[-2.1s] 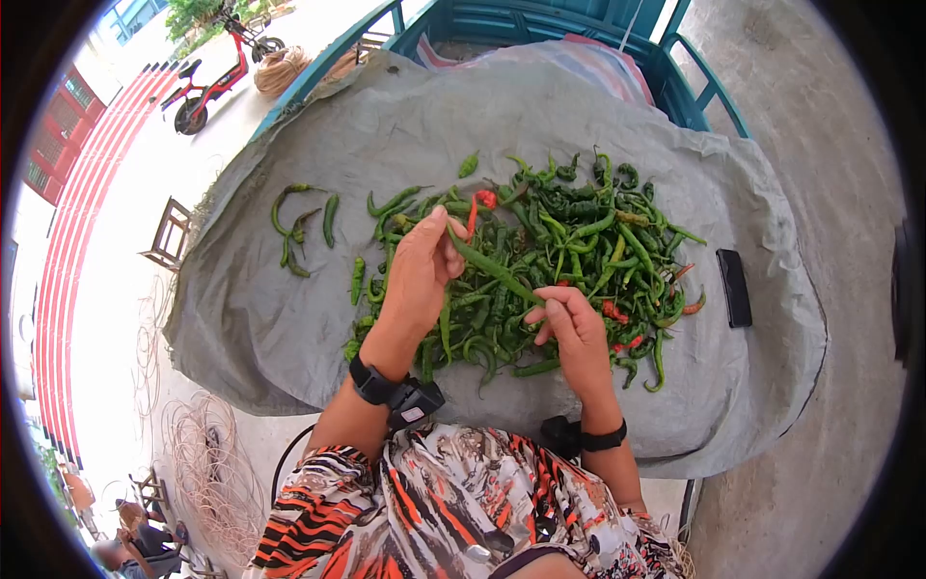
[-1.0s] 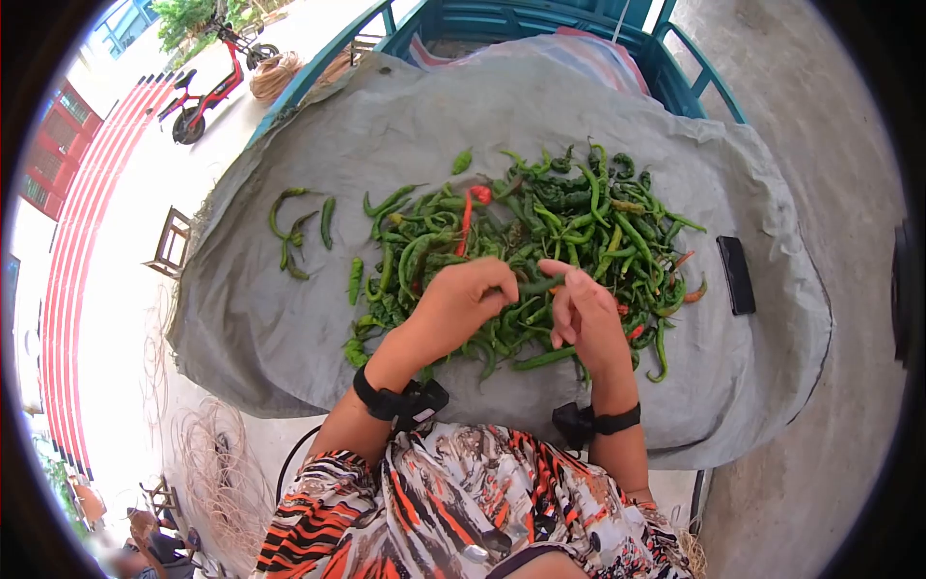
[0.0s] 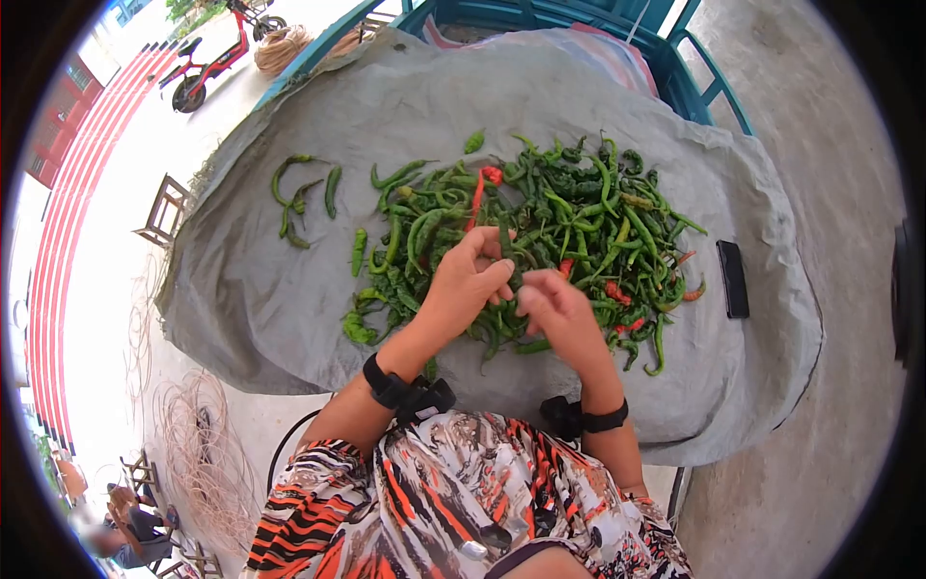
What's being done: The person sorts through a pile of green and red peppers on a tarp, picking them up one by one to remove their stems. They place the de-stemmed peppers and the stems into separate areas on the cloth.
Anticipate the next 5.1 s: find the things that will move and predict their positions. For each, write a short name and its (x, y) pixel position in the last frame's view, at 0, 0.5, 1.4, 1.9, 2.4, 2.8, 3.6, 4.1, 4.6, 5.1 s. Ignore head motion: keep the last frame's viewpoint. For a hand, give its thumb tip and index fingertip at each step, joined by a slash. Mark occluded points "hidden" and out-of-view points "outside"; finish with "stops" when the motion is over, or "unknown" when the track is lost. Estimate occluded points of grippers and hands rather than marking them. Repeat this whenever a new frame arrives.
short dark green pepper: (506, 253) (537, 240) hidden hidden hidden hidden hidden hidden hidden hidden
broad green pepper: hidden (440, 219) (499, 270) hidden hidden hidden hidden hidden hidden hidden
curved green pepper: hidden hidden (429, 218) (448, 216) (485, 233) (557, 188) hidden hidden hidden hidden
long arched green pepper: hidden hidden hidden (443, 210) (443, 210) (457, 210) (537, 200) (524, 195) stops
slim green pepper: hidden hidden hidden hidden hidden hidden hidden (497, 253) (515, 246) hidden
left hand: (510, 264)/(509, 240) (437, 235)/(425, 206) (461, 266)/(454, 234) (430, 241)/(426, 221) (446, 253)/(442, 235) (444, 228)/(437, 211) (460, 244)/(462, 219) (485, 249)/(486, 227) (462, 226)/(456, 225) (363, 473)/(338, 571)
right hand: (529, 289)/(521, 291) (542, 265)/(528, 275) (540, 257)/(529, 242) (520, 266)/(517, 249) (538, 230)/(519, 220) (539, 252)/(521, 241) (588, 215)/(573, 192) (521, 248)/(508, 237) (537, 252)/(538, 237) (535, 258)/(540, 246)

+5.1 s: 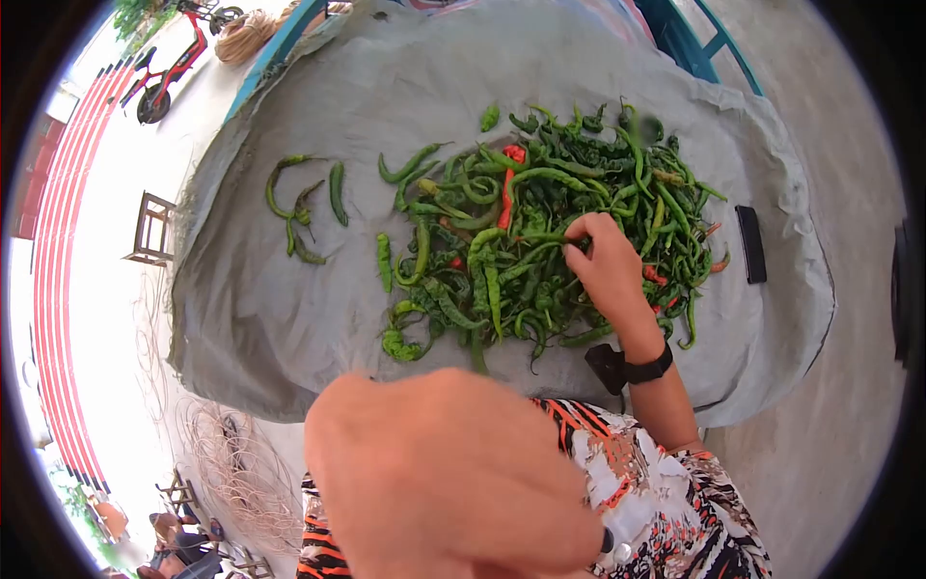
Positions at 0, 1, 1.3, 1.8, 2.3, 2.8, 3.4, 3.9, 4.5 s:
red-tipped green pepper: (576, 243) (636, 222) (610, 247) (529, 226) (551, 214) hidden hidden hidden hidden
stubby green pepper: hidden hidden hidden hidden hidden (551, 180) (526, 198) stops
small blemished green pepper: hidden hidden hidden hidden (476, 252) (484, 220) (494, 245) (492, 266) (464, 269)
left hand: outside (588, 278)/(581, 257) (547, 269)/(528, 273) (492, 245)/(483, 216) (498, 267)/(490, 249) (498, 255)/(497, 229) (493, 235)/(488, 208) (476, 236)/(481, 223) (458, 290)/(458, 259)
right hand: (573, 250)/(577, 237) (631, 245)/(622, 224) (595, 265)/(589, 245) (540, 259)/(537, 225) (572, 236)/(573, 225) (603, 214)/(597, 197) (534, 275)/(522, 274) (536, 297)/(530, 292) (522, 299)/(520, 282)

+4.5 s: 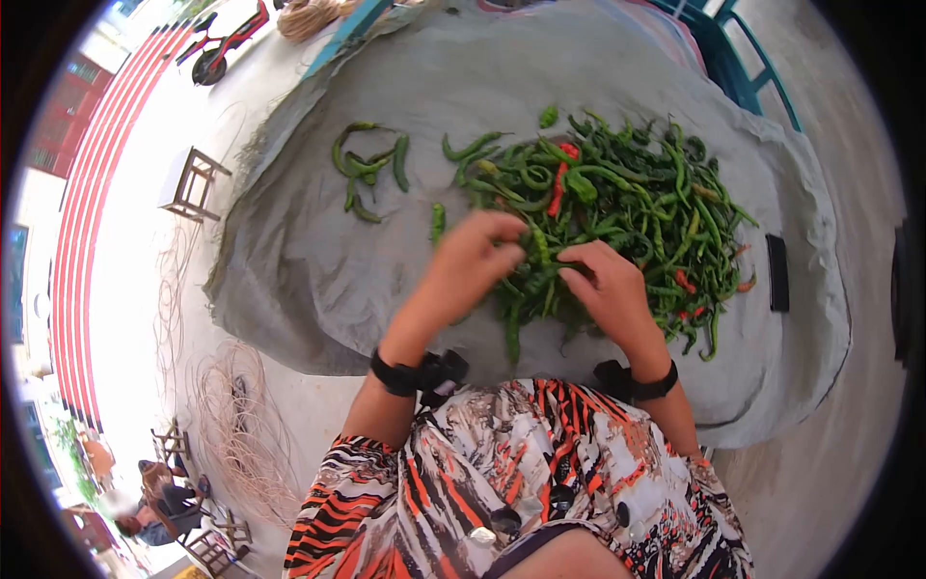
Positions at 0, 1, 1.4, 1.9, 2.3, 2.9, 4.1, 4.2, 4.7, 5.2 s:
small blemished green pepper: (518, 240) (369, 167) stops
wrinkled green pepper: (576, 265) (642, 203) hidden hidden hidden hidden hidden hidden hidden hidden
slender light green pepper: (541, 245) (542, 261) (555, 251) (560, 242) (629, 174) (614, 172) stops
smooth dark green pepper: hidden (526, 203) (526, 203) (526, 203) (531, 207) (567, 252) hidden hidden hidden hidden
yellowish green pepper: hidden hidden hidden hidden hidden hidden (530, 238) (540, 252) (622, 191) (630, 186)
left hand: (514, 253)/(517, 225) (529, 245)/(538, 227) (536, 240)/(539, 225) (526, 252)/(521, 241) (514, 223)/(520, 204) (538, 257)/(551, 236) (495, 254)/(501, 233) (505, 267)/(514, 244) (516, 239)/(516, 221) (527, 201)/(519, 192)
right hand: (569, 272)/(569, 255) (677, 207)/(677, 195) (568, 270)/(566, 247) (586, 265)/(580, 254) (649, 219)/(659, 193) (577, 267)/(570, 243) (565, 266)/(563, 232) (560, 270)/(554, 238) (625, 233)/(619, 212) (603, 257)/(606, 228)

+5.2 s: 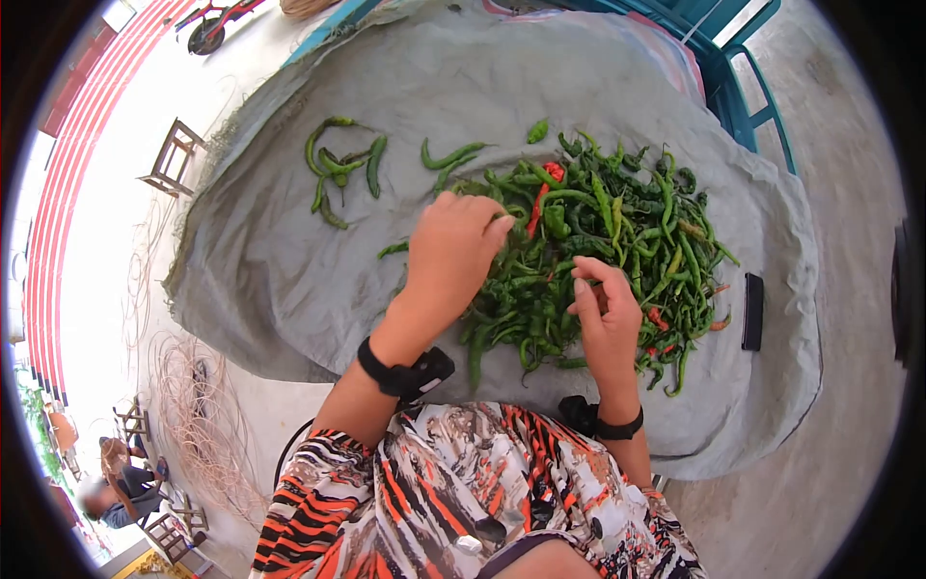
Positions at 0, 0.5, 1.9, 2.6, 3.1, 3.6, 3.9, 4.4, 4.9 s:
plump wrinkled green pepper: hidden (524, 269) (521, 297) hidden hidden hidden hidden hidden hidden
long curved olive-green pepper: hidden hidden hidden (550, 313) (586, 297) (573, 264) hidden hidden hidden
bent green pepper: hidden hidden hidden hidden hidden hidden (528, 267) (557, 261) (560, 242)
left hand: (504, 225)/(496, 214) (497, 251)/(488, 254) (470, 277)/(464, 259) (537, 323)/(547, 296) (528, 286)/(531, 276) (464, 231)/(464, 212) (523, 282)/(529, 277) (464, 220)/(460, 206) (477, 226)/(476, 213)
right hand: (576, 290)/(583, 260) (539, 298)/(544, 257) (550, 310)/(550, 293) (552, 319)/(549, 290) (584, 300)/(587, 280) (601, 281)/(620, 252) (528, 315)/(541, 262) (564, 292)/(572, 256) (555, 304)/(562, 269)

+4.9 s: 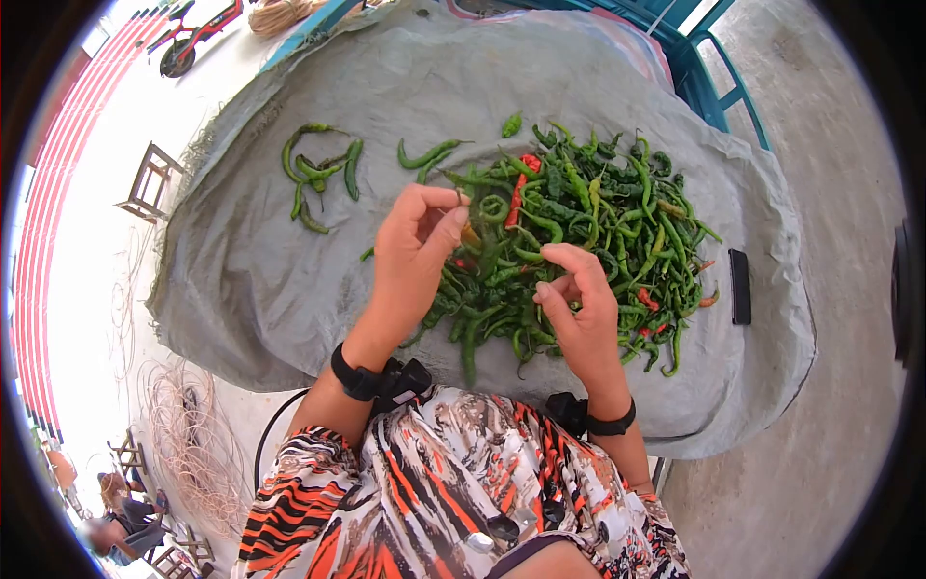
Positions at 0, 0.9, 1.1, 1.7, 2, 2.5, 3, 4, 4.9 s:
orange and green pepper: (469, 232) (559, 239) (567, 237) stops
thick dark green pepper: hidden hidden hidden (485, 246) (515, 267) (566, 220) hidden hidden hidden
tapered dark green pepper: hidden hidden hidden hidden hidden (510, 233) (509, 220) (499, 250) hidden
bumpy bright green pepper: (387, 251) (387, 251) (387, 251) (387, 251) (387, 251) (387, 251) (387, 251) hidden (435, 265)
left hand: (459, 216)/(457, 204) (466, 239)/(458, 211) (471, 249)/(465, 219) (482, 222)/(485, 217) (508, 232)/(517, 238) (493, 239)/(500, 216) (510, 229)/(505, 218) (446, 227)/(452, 223) (427, 269)/(433, 230)
right hand: (544, 291)/(548, 254) (561, 275)/(581, 235) (544, 285)/(554, 248) (540, 291)/(547, 252) (523, 304)/(532, 255) (583, 264)/(604, 236) (549, 282)/(556, 252) (539, 285)/(535, 269) (538, 301)/(550, 263)

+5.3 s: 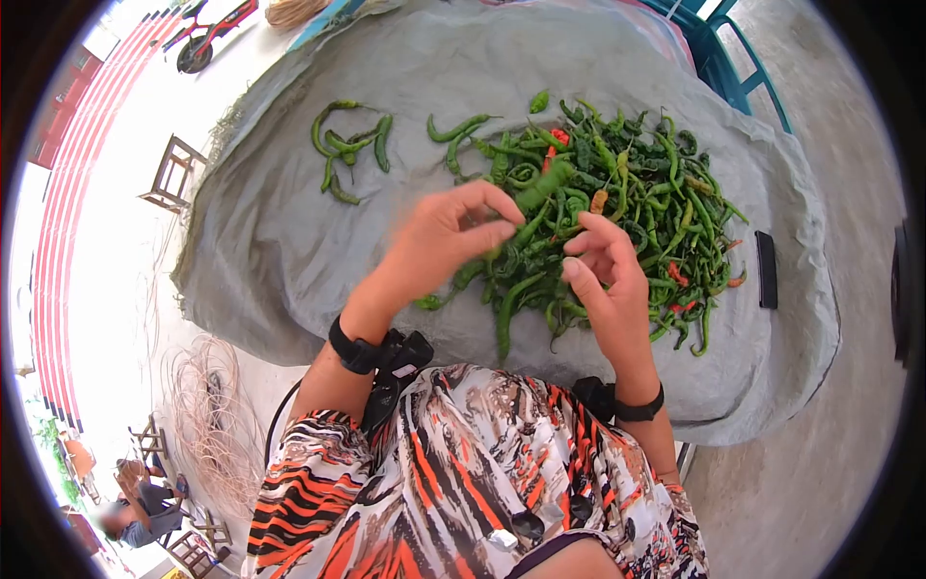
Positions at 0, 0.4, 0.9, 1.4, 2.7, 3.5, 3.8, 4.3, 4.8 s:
bumpy bright green pepper: (543, 187) (584, 229) hidden hidden hidden hidden hidden hidden hidden
short light green pepper: hidden hidden (528, 246) (517, 225) (557, 206) stops
curled light green pepper: (427, 301) (427, 301) (427, 301) (427, 301) (427, 301) (531, 276) (553, 260) hidden hidden
hooked green pepper: (451, 133) (451, 133) (451, 133) (451, 133) (451, 133) (451, 133) (451, 133) (451, 133) (529, 138)
left hand: (504, 234)/(508, 224) (528, 253)/(534, 222) (513, 207)/(520, 193) (502, 191)/(502, 177) (429, 271)/(422, 245) (517, 252)/(507, 240) (501, 211)/(496, 206) (488, 167)/(458, 111) (509, 169)/(500, 133)
right hand: (571, 264)/(582, 221) (603, 243)/(595, 225) (559, 260)/(576, 204) (591, 241)/(602, 212) (567, 252)/(562, 230) (533, 303)/(530, 260) (554, 280)/(558, 242) (553, 275)/(553, 236) (554, 280)/(549, 252)

